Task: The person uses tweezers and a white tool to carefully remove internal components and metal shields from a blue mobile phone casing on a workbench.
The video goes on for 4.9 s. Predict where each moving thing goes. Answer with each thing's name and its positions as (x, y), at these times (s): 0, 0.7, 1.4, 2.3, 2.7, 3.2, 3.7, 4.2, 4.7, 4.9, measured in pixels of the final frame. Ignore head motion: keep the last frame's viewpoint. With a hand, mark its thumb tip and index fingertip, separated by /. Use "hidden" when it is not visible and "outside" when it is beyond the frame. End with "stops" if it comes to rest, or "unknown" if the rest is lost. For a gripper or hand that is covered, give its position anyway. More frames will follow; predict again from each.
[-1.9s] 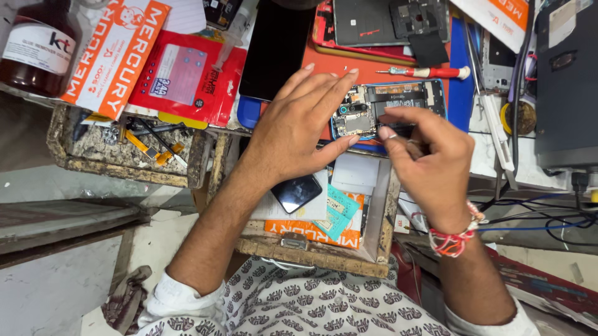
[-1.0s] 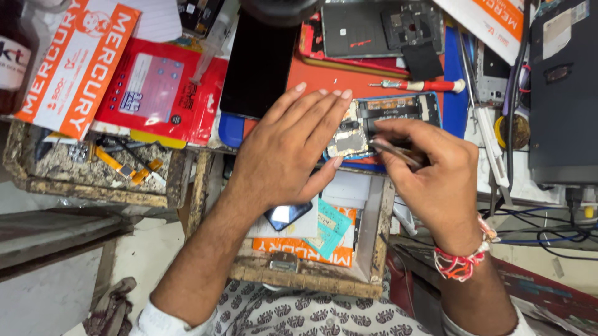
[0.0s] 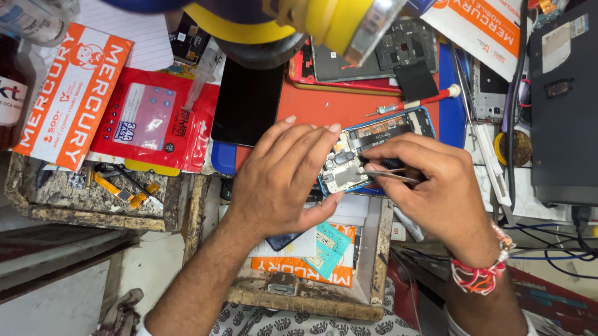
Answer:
opened blue phone: (376, 149) (372, 158) (372, 159) (375, 157) (375, 161) (374, 163) (375, 163) (379, 160) stops
metal tweezers with yellow grip: (394, 175) (420, 184) (426, 224) (425, 215) (424, 222) (403, 214) (424, 218) (420, 215) (426, 210) (420, 213)
phone motherboard: (342, 168) (343, 180) (345, 183) (349, 183) (349, 188) (348, 191) (349, 190) (355, 191) (361, 192) (360, 192)
left hand: (336, 193)/(331, 126) (346, 202)/(333, 144) (354, 206)/(334, 158) (358, 211)/(335, 161) (360, 213)/(339, 155) (361, 212)/(338, 148) (358, 215)/(334, 159) (365, 222)/(337, 168) (362, 229)/(336, 170) (361, 231)/(335, 171)
right hand: (373, 172)/(368, 152) (390, 166)/(391, 150) (384, 207)/(399, 177) (375, 203)/(401, 178) (386, 202)/(398, 185) (376, 204)/(380, 173) (384, 206)/(402, 176) (367, 218)/(407, 174) (378, 217)/(414, 171) (372, 215)/(411, 168)

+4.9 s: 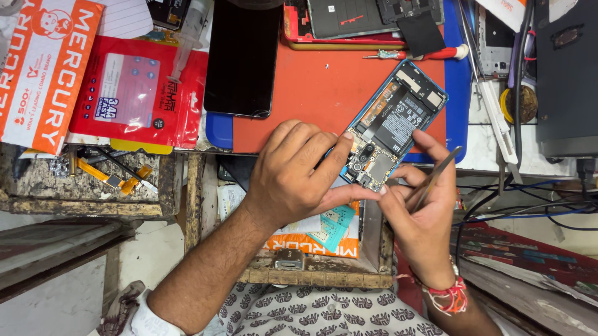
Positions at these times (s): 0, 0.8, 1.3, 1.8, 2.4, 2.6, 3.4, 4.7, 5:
opened blue phone: (392, 128) (368, 121) stops
metal tweezers with yellow grip: (432, 181) (422, 160) (433, 152) (475, 204) (478, 214) (471, 190) (444, 111) (438, 113) (438, 113)
phone motherboard: (370, 162) (361, 165) (364, 164) (361, 163) (360, 165) (360, 165) (362, 161) (354, 161) (354, 161)
left hand: (373, 202)/(344, 140) (375, 194)/(355, 135) (378, 189)/(355, 140) (378, 189)/(354, 140) (378, 188)/(354, 140) (375, 186)/(354, 138) (374, 187)/(360, 120) (365, 191)/(356, 127) (363, 193)/(358, 130)
right hand: (382, 186)/(421, 135) (381, 183)/(397, 121) (399, 171)/(410, 126) (488, 204)/(464, 190) (451, 188)/(471, 183) (448, 182)/(464, 168) (443, 122)/(450, 98) (385, 179)/(385, 167) (383, 181)/(384, 168)

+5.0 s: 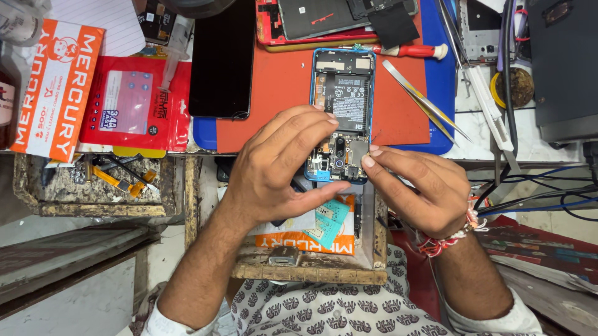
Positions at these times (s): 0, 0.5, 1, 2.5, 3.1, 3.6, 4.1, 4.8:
opened blue phone: (341, 116) (340, 117) (340, 115) (340, 117) (341, 116) (339, 116) (335, 119) (327, 122)
phone motherboard: (340, 156) (340, 156) (339, 154) (342, 155) (344, 150) (339, 160) (334, 162) (327, 171)
left hand: (349, 186)/(333, 124) (297, 162)/(326, 123) (305, 148)/(325, 129) (319, 161)/(334, 131) (321, 164)/(330, 134) (319, 182)/(335, 134) (328, 192)/(318, 106) (322, 199)/(285, 88)
right hand: (371, 174)/(368, 161) (366, 162)/(369, 157) (370, 166)/(367, 160) (370, 159)/(377, 152) (361, 146)/(376, 138) (365, 165)/(372, 157) (377, 181)/(361, 157) (327, 169)/(322, 162)

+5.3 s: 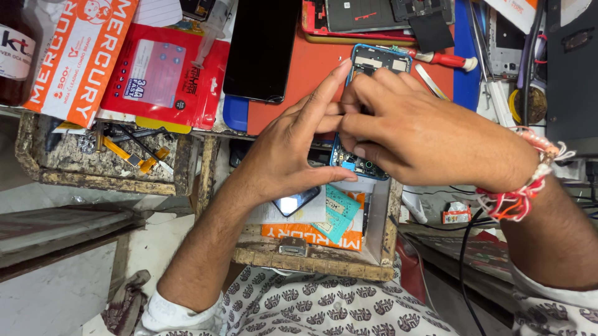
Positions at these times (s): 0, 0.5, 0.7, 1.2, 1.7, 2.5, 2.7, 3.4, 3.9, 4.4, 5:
metal tweezers with yellow grip: (432, 84) (432, 84) (432, 84) (432, 84) (432, 84) (432, 84) (432, 84) (432, 84) (432, 84) (432, 84) (573, 127)
phone motherboard: (361, 161) (363, 160) (363, 160) (361, 159) (361, 160) (360, 158) (360, 159) (354, 161) (359, 160) (365, 152) (365, 149)
left hand: (355, 183)/(340, 61) (355, 184)/(340, 62) (356, 186)/(344, 64) (354, 182)/(335, 58) (354, 180)/(330, 52) (355, 178)/(326, 50) (354, 178)/(324, 47) (350, 177)/(327, 49) (353, 177)/(328, 49) (350, 179)/(341, 59) (353, 178)/(345, 63)
right hand: (362, 159)/(356, 147) (375, 155)/(357, 144) (364, 156)/(360, 149) (361, 159)/(357, 152) (367, 156)/(354, 144) (359, 156)/(352, 140) (356, 156)/(337, 136) (372, 152)/(319, 117) (374, 155)/(329, 132) (503, 88)/(516, 80) (522, 137)/(524, 129)

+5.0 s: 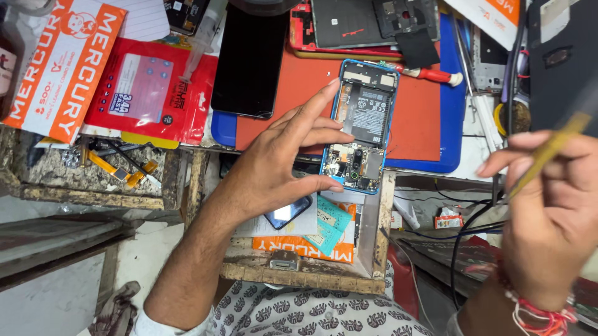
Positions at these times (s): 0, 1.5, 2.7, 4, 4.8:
metal tweezers with yellow grip: (547, 154) (417, 181) (418, 179) (422, 176) (402, 181)
left hand: (342, 193)/(331, 82) (344, 199)/(338, 89) (347, 196)/(341, 92) stops
right hand: (504, 155)/(506, 147) (382, 180)/(393, 174) (380, 177)/(393, 178) (394, 178)/(404, 169) (386, 184)/(389, 176)

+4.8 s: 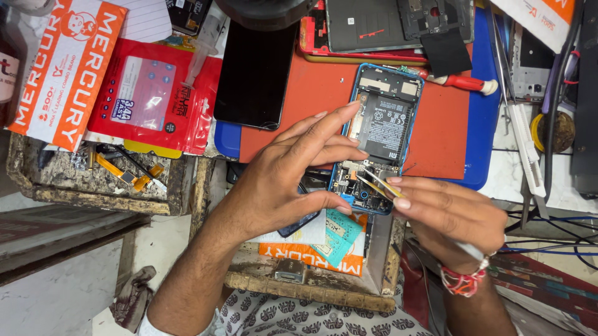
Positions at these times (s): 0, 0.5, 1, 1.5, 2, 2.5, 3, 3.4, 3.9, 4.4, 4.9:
metal tweezers with yellow grip: (416, 207) (414, 212) (387, 233) (356, 179) (349, 184) (358, 192) (358, 184) (357, 185) (359, 189) (422, 213) (398, 210)
phone motherboard: (364, 186) (364, 187) (362, 188) (344, 180) (343, 181) (345, 182) (344, 183) (344, 182) (345, 184) (365, 188) (363, 185)
left hand: (353, 214)/(351, 102) (350, 214)/(349, 100) (347, 216)/(347, 97) (347, 216)/(346, 96) (351, 218)/(343, 93) (350, 219)/(345, 95) (351, 218)/(345, 94) (350, 221)/(347, 96) (350, 220)/(347, 97) (349, 211)/(354, 101) (354, 211)/(365, 108)
right hand: (398, 199)/(402, 193) (394, 213)/(399, 201) (386, 195)/(406, 196) (356, 182)/(367, 174) (359, 191)/(365, 176) (372, 194)/(366, 181) (357, 190)/(364, 180) (373, 194)/(366, 175) (368, 193)/(364, 177) (379, 217)/(399, 159) (364, 212)/(380, 152)

